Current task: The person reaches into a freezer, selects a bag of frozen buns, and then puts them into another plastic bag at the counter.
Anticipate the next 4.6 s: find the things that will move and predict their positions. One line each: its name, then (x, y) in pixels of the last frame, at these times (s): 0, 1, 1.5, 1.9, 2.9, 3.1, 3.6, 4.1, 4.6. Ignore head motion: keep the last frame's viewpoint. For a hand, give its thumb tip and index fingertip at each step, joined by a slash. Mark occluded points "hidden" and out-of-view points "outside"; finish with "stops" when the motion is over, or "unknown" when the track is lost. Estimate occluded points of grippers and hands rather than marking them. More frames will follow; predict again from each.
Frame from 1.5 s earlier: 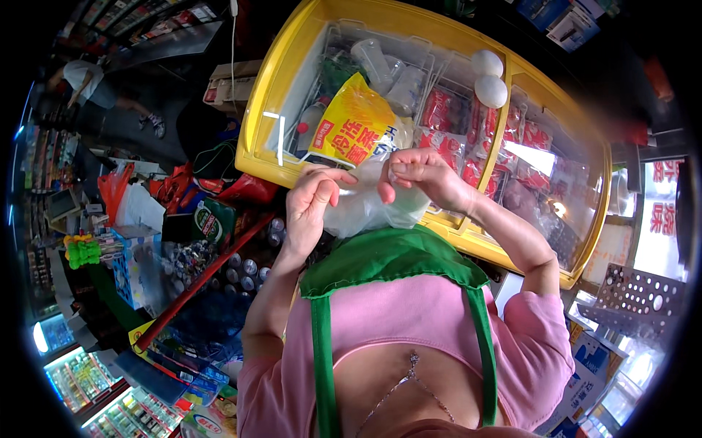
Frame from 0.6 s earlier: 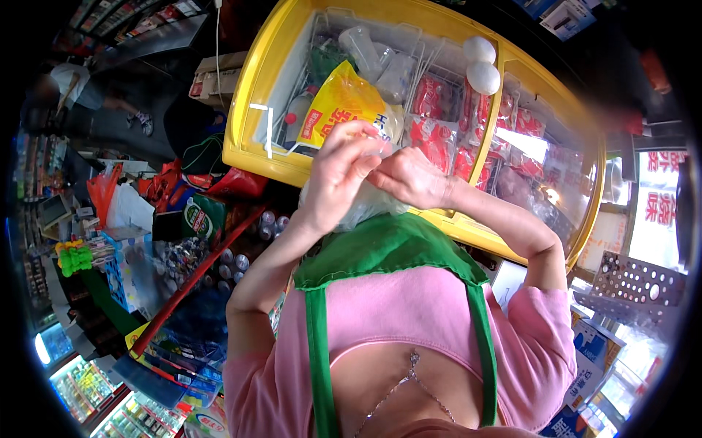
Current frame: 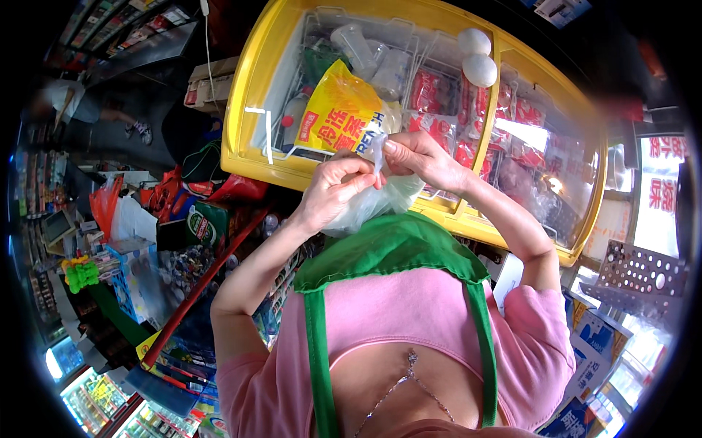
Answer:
clear plastic bag of white buns: (373, 199) (365, 201) (355, 197) (364, 197) (374, 196) (364, 188) (362, 193) (362, 190) (355, 190)
left hand: (376, 180)/(378, 183) (371, 167)/(381, 170) (370, 173)/(373, 167) (364, 176)/(365, 170) (368, 182)/(367, 181) (370, 205)/(364, 207) (353, 202)/(340, 162) (348, 192)/(343, 161) (344, 152)/(340, 136)
right hand: (386, 145)/(382, 174) (364, 152)/(370, 138) (377, 192)/(384, 194) (394, 172)/(390, 168) (381, 175)/(378, 174) (381, 171)/(376, 164) (374, 187)/(361, 158) (395, 183)/(388, 174) (364, 170)/(340, 134)

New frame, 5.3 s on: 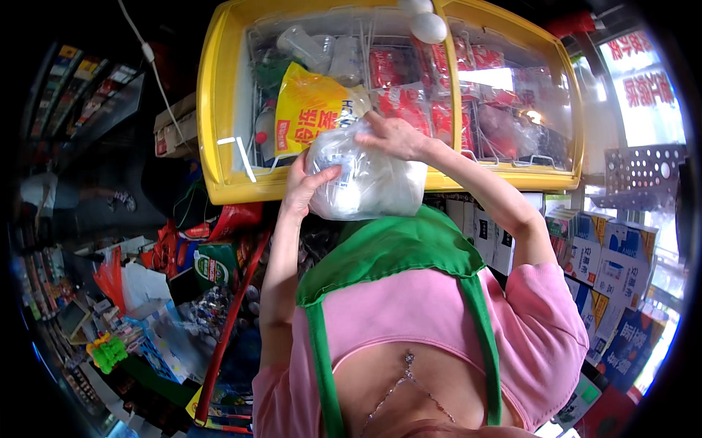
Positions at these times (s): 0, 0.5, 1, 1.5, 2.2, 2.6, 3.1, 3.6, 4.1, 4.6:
clear plastic bag of white buns: (367, 175) (463, 133) (498, 101) hidden hidden (536, 113) (552, 143) (539, 135) (525, 140) (521, 143)
yellow-framed sliding glass freezer lid: (513, 104) (513, 104) (513, 104) (485, 98) (450, 79) stops
left hand: (340, 169)/(329, 145) (485, 93)/(470, 86) unknown
right hand: (358, 136)/(366, 123) (487, 107)/(468, 107) (530, 108)/(521, 108) (581, 143)/(579, 144) (565, 122)/(550, 114) (560, 125)/(543, 116) (559, 153)/(552, 144) (543, 144)/(537, 138) (529, 149)/(521, 151) (524, 157)/(526, 162)

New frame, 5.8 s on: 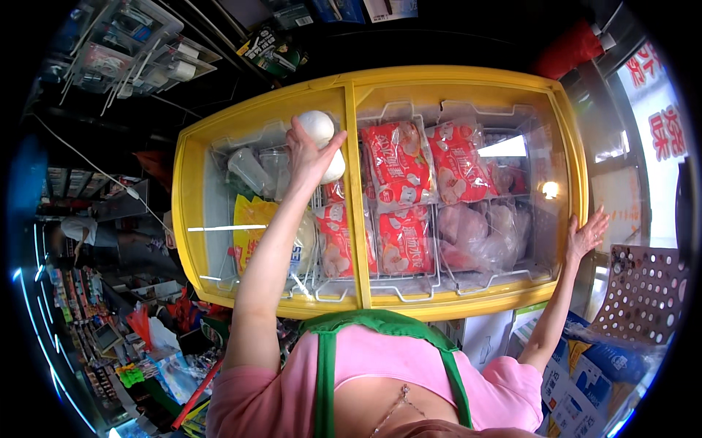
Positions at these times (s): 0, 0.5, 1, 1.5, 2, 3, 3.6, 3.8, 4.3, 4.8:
yellow-framed sliding glass freezer lid: (461, 192) (478, 182) (478, 182) (478, 182) (478, 182) (478, 182) (478, 182) (478, 182) hidden hidden
round white bun: (315, 128) (315, 129) (223, 153) (270, 310) (320, 349) (409, 399) (412, 420) (401, 436) outside hidden
round white bun: (333, 166) (333, 166) (318, 165) (276, 307) (310, 351) (402, 379) (422, 409) (412, 428) outside outside
left hand: (338, 140)/(285, 120) (329, 138)/(302, 113) (214, 147)/(240, 129) (267, 313)/(295, 276) (296, 332)/(333, 330) (410, 367)/(426, 367) (445, 401)/(424, 405) (435, 423)/(412, 422) outside outside
right hand: (575, 209)/(601, 201) (543, 194)/(567, 179) (325, 177)/(320, 139) (291, 322)/(289, 272) (317, 367)/(350, 314) (385, 399)/(388, 385) (332, 407)/(329, 405) (342, 415)/(341, 413) outside outside

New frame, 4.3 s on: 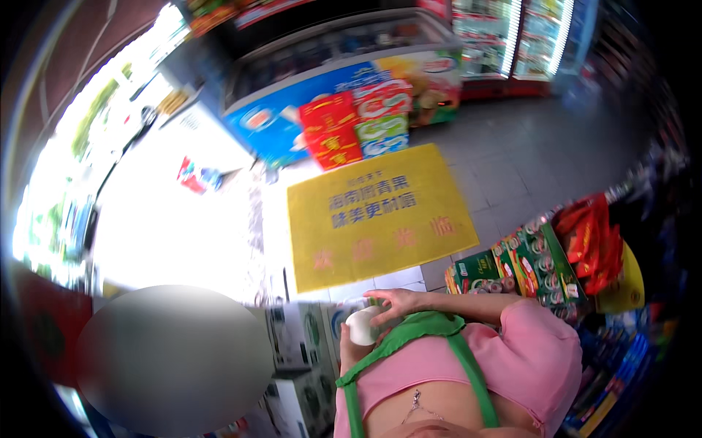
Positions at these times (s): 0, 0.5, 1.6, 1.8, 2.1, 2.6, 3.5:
round white bun: (361, 327) (408, 216) (458, 95) (462, 92) (491, 95) (537, 89) (591, 93)
left hand: (337, 325)/(367, 313) (399, 191)/(415, 205) (431, 90)/(442, 100) (453, 78)/(462, 89) (492, 83)/(496, 95) (541, 80)/(542, 89) (596, 86)/(596, 94)
right hand: (375, 324)/(365, 296) (408, 213)/(407, 202) (472, 86)/(461, 87) (469, 85)/(468, 83) (492, 87)/(501, 87) (538, 81)/(545, 87) (594, 85)/(595, 93)

